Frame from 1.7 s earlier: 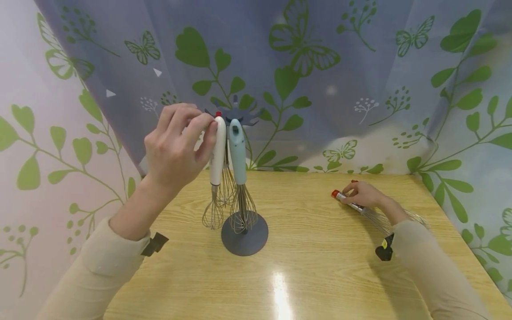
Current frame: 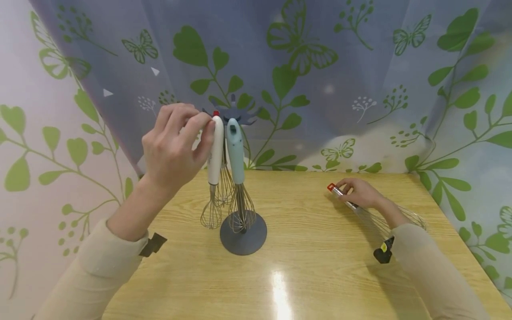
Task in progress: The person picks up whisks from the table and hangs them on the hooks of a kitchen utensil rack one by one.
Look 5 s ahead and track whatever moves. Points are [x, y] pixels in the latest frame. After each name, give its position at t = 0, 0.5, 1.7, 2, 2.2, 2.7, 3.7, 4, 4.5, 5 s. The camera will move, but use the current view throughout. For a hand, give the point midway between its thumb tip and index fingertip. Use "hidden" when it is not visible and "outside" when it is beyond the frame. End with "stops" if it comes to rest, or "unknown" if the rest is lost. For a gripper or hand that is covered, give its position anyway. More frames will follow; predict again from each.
steel whisk with red cap: [358, 210] [352, 209] [337, 203] [330, 201] [326, 200] [316, 200] [301, 198] [297, 198] [292, 196] [289, 194]
right hand: [332, 191] [327, 189] [316, 179] [312, 177] [309, 175] [303, 174] [293, 173] [290, 172] [286, 171] [285, 167]

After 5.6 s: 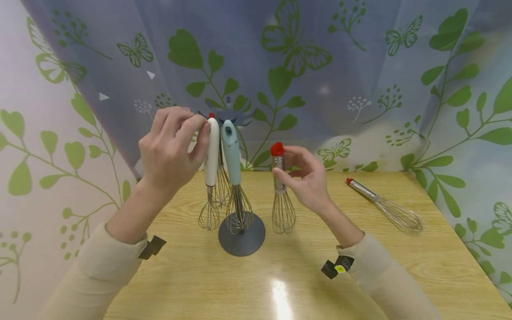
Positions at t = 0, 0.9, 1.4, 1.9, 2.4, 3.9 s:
steel whisk with red cap: [281, 188] [271, 178] [266, 174] [270, 172] [273, 174] [267, 176]
right hand: [276, 162] [267, 148] [262, 140] [260, 137] [261, 139] [255, 144]

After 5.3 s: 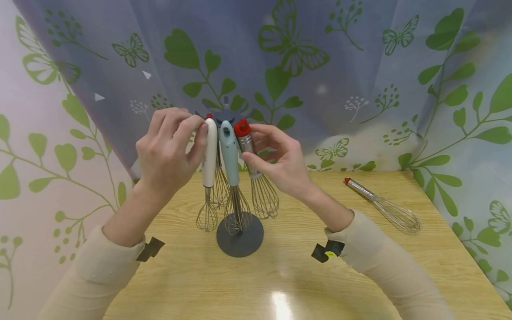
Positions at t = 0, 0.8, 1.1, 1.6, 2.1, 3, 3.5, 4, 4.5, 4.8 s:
right hand: [247, 144] [245, 145] [244, 145] [244, 146] [253, 150] [282, 163] [297, 165] [312, 167] [324, 170] [330, 169]

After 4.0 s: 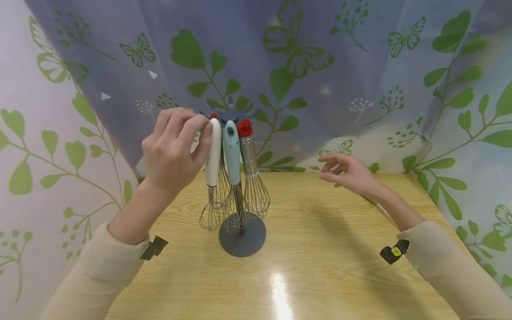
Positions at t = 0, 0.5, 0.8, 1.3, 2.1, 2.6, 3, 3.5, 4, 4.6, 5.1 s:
right hand: [316, 168] [327, 171] [334, 171] [343, 175] [353, 179] [355, 181] [354, 182] [353, 185] stops

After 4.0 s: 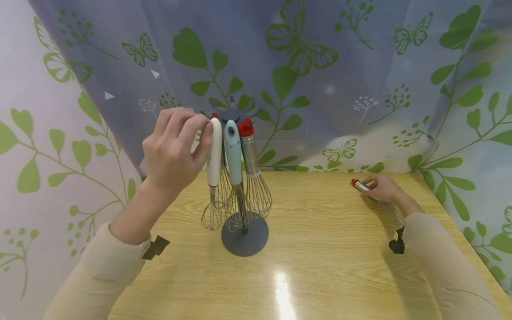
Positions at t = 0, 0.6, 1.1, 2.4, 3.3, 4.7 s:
steel whisk with red cap: [386, 203] [386, 203] [386, 203] [378, 200] [364, 198] [343, 193]
right hand: [357, 187] [358, 188] [358, 187] [350, 181] [338, 178] [320, 173]

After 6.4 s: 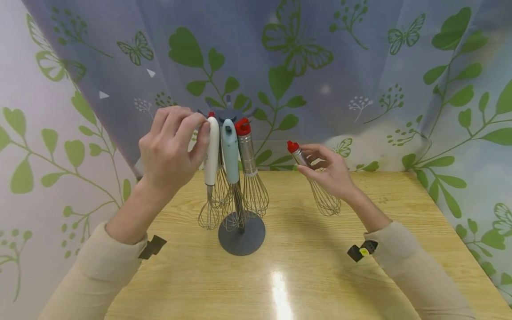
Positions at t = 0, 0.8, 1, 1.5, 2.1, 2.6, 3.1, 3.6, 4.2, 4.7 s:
steel whisk with red cap: [312, 177] [301, 172] [299, 171] [297, 167] [292, 161] [290, 156] [290, 153] [290, 147] stops
right hand: [297, 159] [289, 154] [287, 153] [284, 149] [281, 143] [279, 138] [277, 134] [276, 129] [273, 128] [270, 130]

